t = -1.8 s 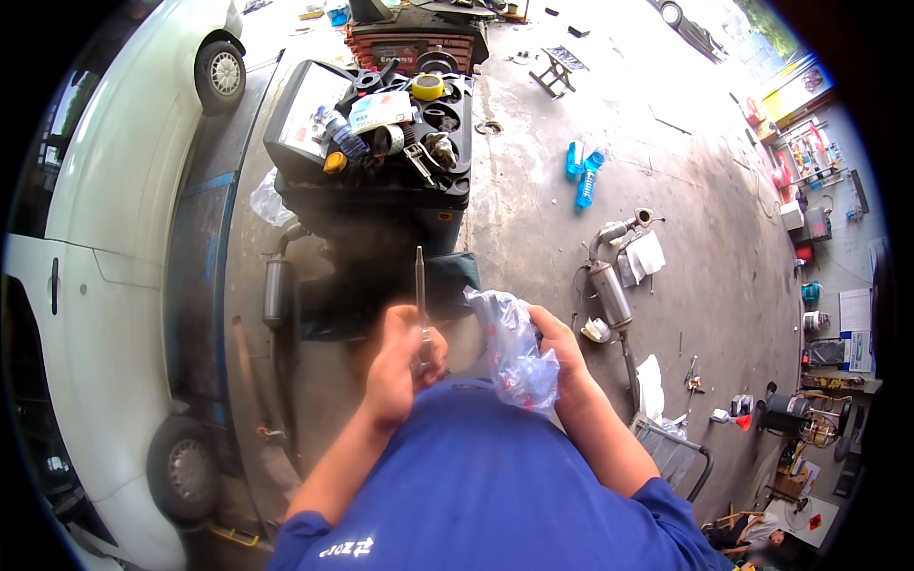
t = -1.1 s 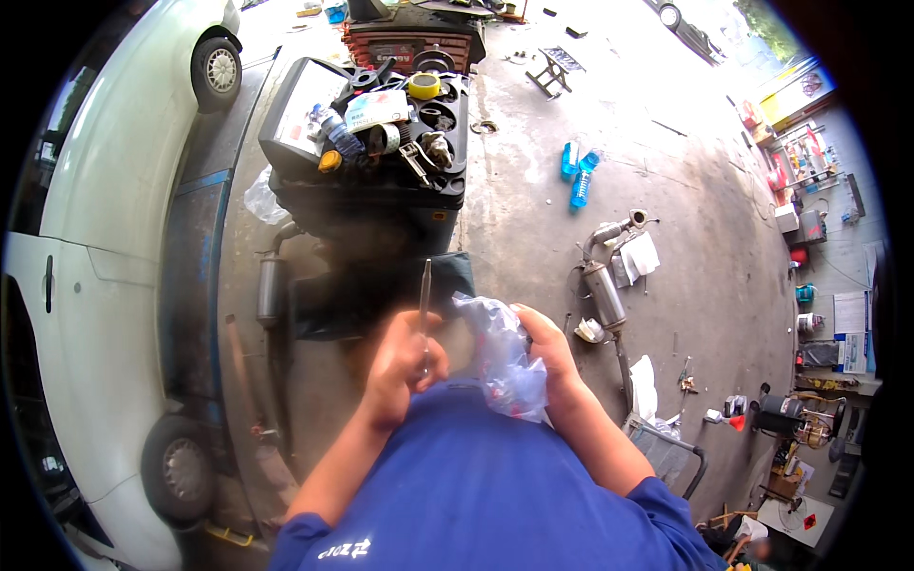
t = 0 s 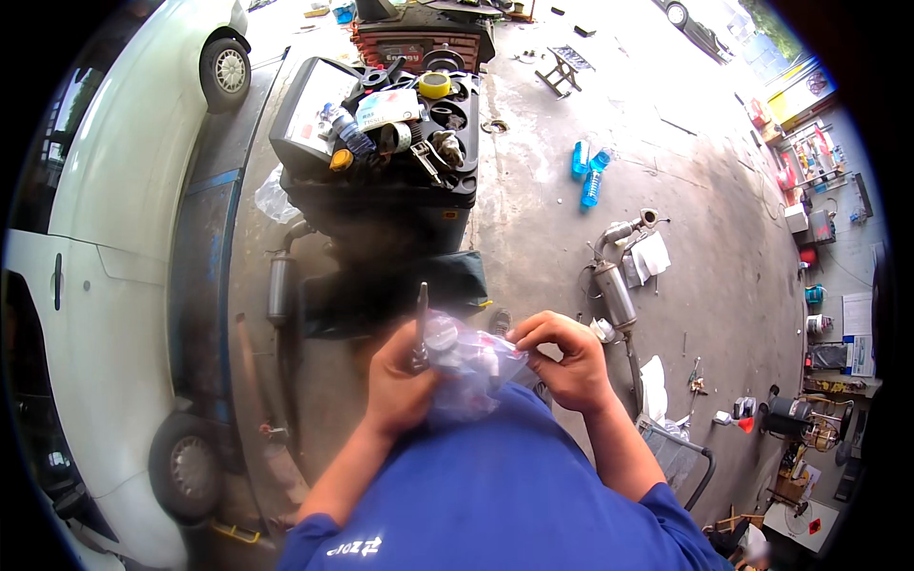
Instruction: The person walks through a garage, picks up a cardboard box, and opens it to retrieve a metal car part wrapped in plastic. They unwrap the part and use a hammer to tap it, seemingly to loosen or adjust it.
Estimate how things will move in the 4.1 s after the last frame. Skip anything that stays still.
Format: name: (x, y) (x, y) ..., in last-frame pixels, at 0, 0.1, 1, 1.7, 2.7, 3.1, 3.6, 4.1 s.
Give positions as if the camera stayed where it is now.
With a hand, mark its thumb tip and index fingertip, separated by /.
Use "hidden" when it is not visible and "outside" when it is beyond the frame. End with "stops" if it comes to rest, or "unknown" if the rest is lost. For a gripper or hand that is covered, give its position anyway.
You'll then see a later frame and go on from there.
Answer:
screwdriver with clear handle: (421, 331) (415, 322) (365, 286) (360, 289) (367, 289) (340, 280) (417, 279) (412, 266)
clear plastic bag with red print: (468, 367) (467, 364) (432, 316) (437, 308) (465, 323) (446, 339) (485, 297) (499, 295)
silver flanged metal cylinder part: (460, 357) (458, 356) (435, 326) (438, 326) (470, 330) (471, 351) (541, 343) (555, 341)
left hand: (458, 368)/(448, 332) (455, 361)/(447, 328) (387, 296)/(412, 295) (388, 295)/(406, 294) (392, 306)/(396, 313) (364, 282)/(373, 283) (400, 277)/(441, 283) (450, 293)/(450, 299)
right hand: (525, 357)/(522, 351) (530, 348)/(527, 340) (494, 363)/(486, 328) (466, 364)/(484, 331) (485, 360)/(485, 332) (484, 374)/(488, 349) (547, 346)/(518, 328) (575, 322)/(533, 317)

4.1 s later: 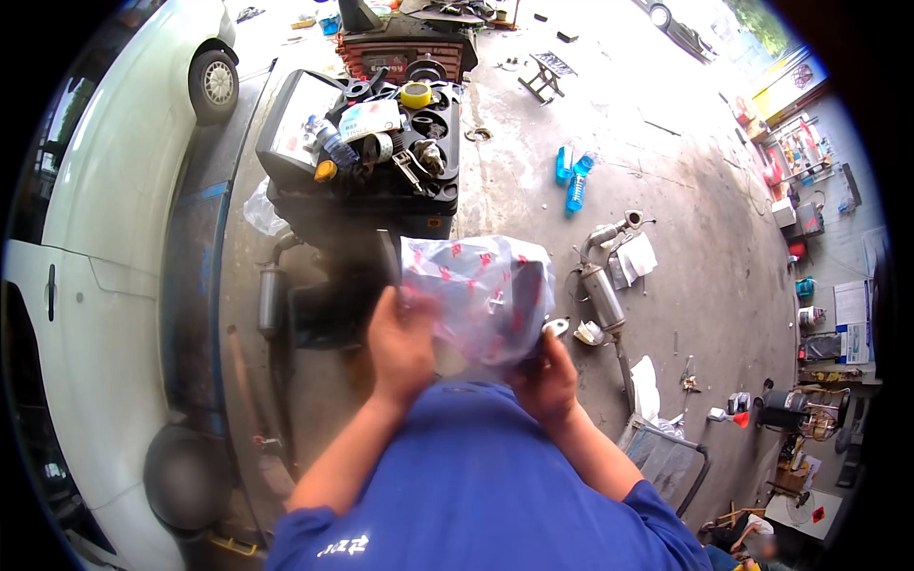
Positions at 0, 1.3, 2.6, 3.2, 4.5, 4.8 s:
screwdriver with clear handle: (391, 271) hidden hidden hidden (458, 401) (472, 423)
clear plastic bag with red print: (477, 297) (440, 327) (444, 351) (444, 352) (459, 364) (464, 374)
silver flanged metal cylinder part: (534, 340) (448, 365) (442, 392) (434, 397) (444, 424) (450, 436)
left hand: (429, 296)/(429, 302) (429, 378)/(428, 337) (439, 430)/(456, 387) (417, 437)/(439, 392) (430, 447)/(453, 414) (442, 450)/(461, 424)
right hand: (553, 320)/(512, 317) (468, 385)/(481, 373) (474, 405)/(461, 374) (480, 374)/(458, 377) (494, 421)/(492, 409) (493, 441)/(500, 443)

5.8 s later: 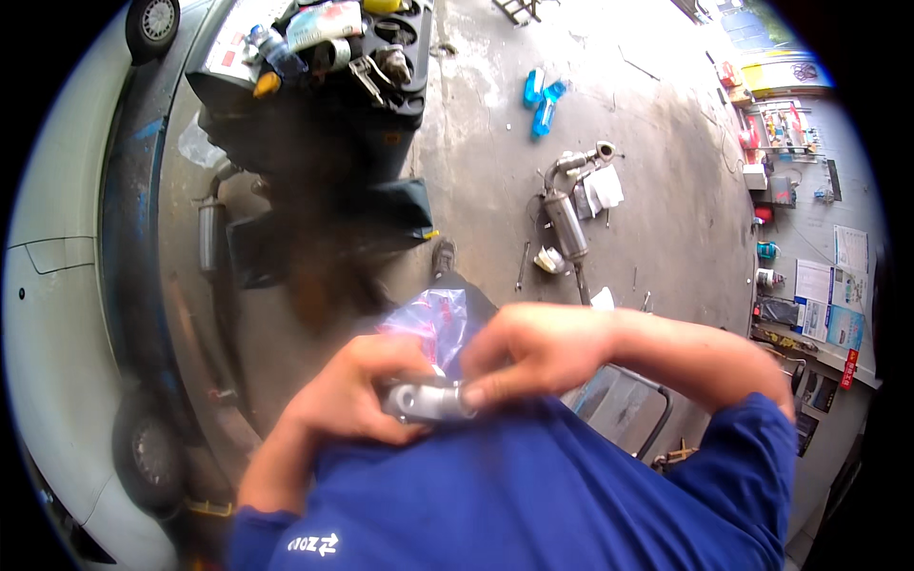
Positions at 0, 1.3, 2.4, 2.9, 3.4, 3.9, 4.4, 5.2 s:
screwdriver with clear handle: (436, 383) (527, 358) (510, 434) (482, 435) (483, 431) (490, 424) (554, 261) (440, 83)
clear plastic bag with red print: (428, 325) (391, 324) (341, 374) (355, 382) (349, 382) (346, 377) (360, 301) (378, 247)
silver flanged metal cylinder part: (426, 401) (377, 341) (383, 438) (395, 439) (390, 438) (386, 431) (263, 273) (340, 191)
black rubber boot cap: hidden (537, 368) hidden (524, 434) (526, 431) (530, 426) (566, 268) hidden
left hand: (421, 430)/(436, 389) (387, 393)/(393, 319) (391, 489)/(388, 427) (411, 478)/(384, 433) (401, 480)/(384, 432) (399, 477)/(390, 423) (246, 296)/(293, 267) (316, 177)/(342, 181)
right hand: (470, 406)/(484, 399) (520, 374)/(501, 329) (517, 456)/(499, 442) (488, 452)/(478, 441) (488, 448)/(476, 437) (494, 443)/(483, 432) (552, 264)/(524, 232) (432, 80)/(427, 80)

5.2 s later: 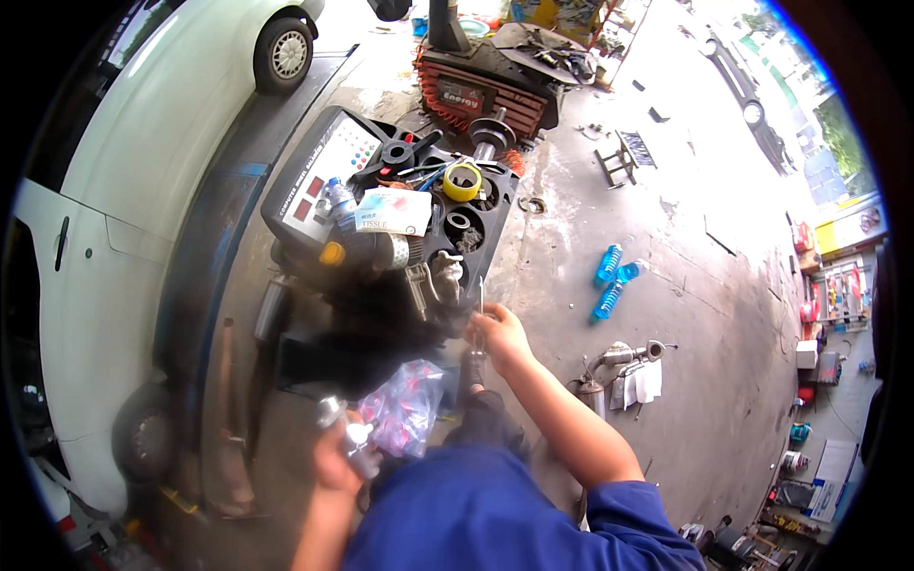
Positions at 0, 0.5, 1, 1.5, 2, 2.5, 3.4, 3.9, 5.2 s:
screwdriver with clear handle: (478, 325) (445, 267) (444, 266) hidden hidden hidden hidden hidden hidden
clear plastic bag with red print: (403, 407) (440, 385) (451, 371) (541, 392) (513, 312) stops
silver flanged metal cylinder part: (348, 435) (398, 431) (405, 408) (392, 444) (444, 507) (570, 550) (652, 506) (661, 403) (653, 267)
black rubber boot cap: hidden hidden hidden hidden (522, 527) hidden hidden hidden (678, 256)
left hand: (332, 420)/(354, 423) (376, 417)/(398, 417) (393, 396)/(407, 391) (380, 425)/(404, 425) (447, 507)/(463, 492) (571, 567)/(576, 533) (661, 506)/(651, 499) (661, 378)/(664, 407) (636, 254)/(651, 261)
right hand: (475, 314)/(474, 306) (453, 278)/(450, 263) (476, 342)/(459, 333) (564, 391)/(562, 385) (496, 526)/(510, 493) outside/(596, 551) (652, 521)/(667, 503) (669, 418)/(687, 392) (672, 260)/(664, 262)

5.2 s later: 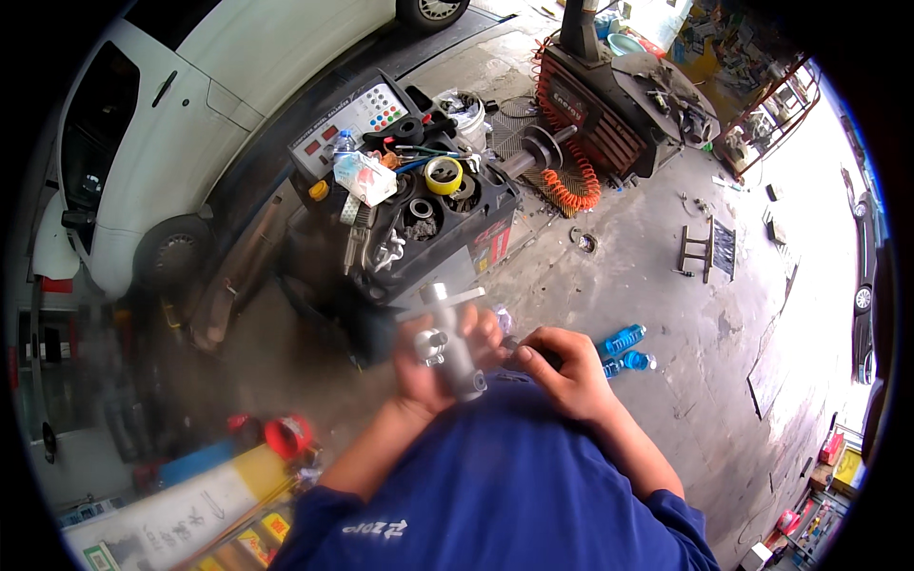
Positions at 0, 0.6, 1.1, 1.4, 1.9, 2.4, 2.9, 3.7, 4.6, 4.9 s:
screwdriver with clear handle: hidden hidden hidden hidden hidden hidden hidden hidden (392, 227) (418, 168)
silver flanged metal cylinder part: (450, 340) (482, 328) (490, 319) (512, 336) (527, 359) (537, 381) (534, 389) (373, 364) (374, 362) (417, 304)
black rubber boot cap: (543, 358) hidden hidden hidden hidden hidden hidden (391, 346) (369, 332) (427, 280)
left hand: (422, 311)/(463, 333) (449, 301)/(504, 311) (457, 289)/(512, 305) (483, 296)/(526, 318) (524, 338)/(538, 367) (543, 366)/(561, 370) (545, 387)/(557, 376) (344, 362)/(388, 352) (342, 377)/(374, 350) (384, 314)/(423, 302)
right hand: (522, 357)/(520, 352) (504, 382)/(508, 366) (531, 363)/(537, 340) (529, 365)/(553, 281) (590, 337)/(557, 296) (604, 371)/(564, 299) (580, 397)/(546, 306) (392, 282)/(378, 285) (400, 226)/(391, 220) (432, 139)/(424, 162)

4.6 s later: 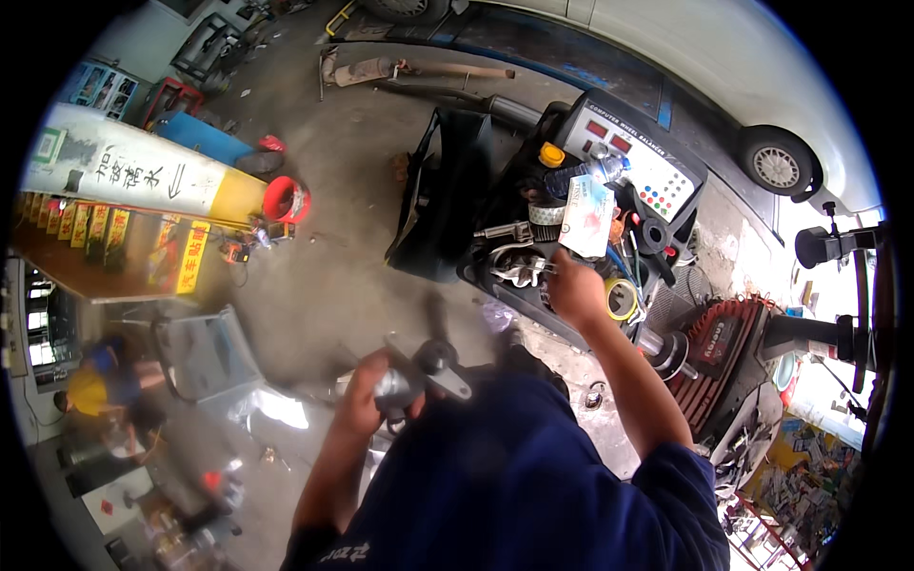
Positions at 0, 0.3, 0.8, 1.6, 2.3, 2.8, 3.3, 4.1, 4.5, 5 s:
screwdriver with clear handle: (550, 268) (629, 391) (662, 439) (619, 457) (614, 453) (620, 452) (623, 448) (561, 283) (534, 269) hidden
silver flanged metal cylinder part: (410, 381) (486, 414) (532, 432) (528, 451) (517, 456) (520, 458) (520, 452) (437, 408) (427, 427) (407, 482)
black rubber boot cap: (436, 358) (514, 410) (558, 433) (557, 452) (545, 456) (548, 458) (548, 454) (446, 373) (416, 395) (394, 456)
left hand: (376, 356)/(421, 370) (463, 398)/(490, 405) (529, 422)/(528, 424) (522, 451)/(532, 443) (515, 454)/(514, 452) (520, 454)/(521, 450) (520, 448)/(521, 445) (398, 395)/(437, 392) (390, 433)/(425, 413) (394, 498)/(414, 466)
right hand: (554, 279)/(557, 263) (660, 402)/(635, 389) (675, 459)/(659, 446) (651, 462)/(641, 446) (627, 464)/(622, 447) (628, 463)/(614, 447) (632, 459)/(618, 444) (571, 293)/(565, 279) (549, 283)/(542, 262) (522, 341)/(516, 325)

